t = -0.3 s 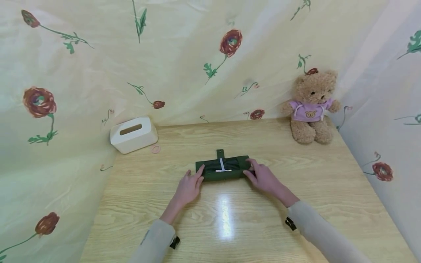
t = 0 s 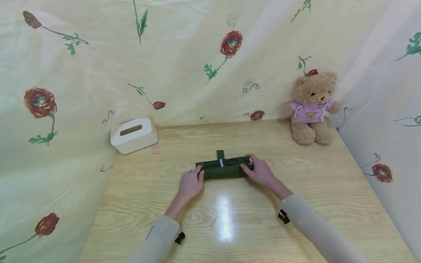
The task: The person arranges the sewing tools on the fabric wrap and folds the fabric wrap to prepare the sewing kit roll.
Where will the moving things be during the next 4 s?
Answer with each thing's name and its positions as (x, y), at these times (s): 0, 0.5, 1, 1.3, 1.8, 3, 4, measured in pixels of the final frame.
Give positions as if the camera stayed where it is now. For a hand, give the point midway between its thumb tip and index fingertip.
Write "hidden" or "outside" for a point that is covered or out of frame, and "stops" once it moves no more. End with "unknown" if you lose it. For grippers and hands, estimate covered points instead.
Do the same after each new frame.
left hand: (210, 170) (209, 160) (208, 163) (217, 169) (227, 173) (225, 170) unknown
right hand: (250, 161) (251, 158) (249, 159) (249, 159) (250, 163) (230, 168) (228, 168)

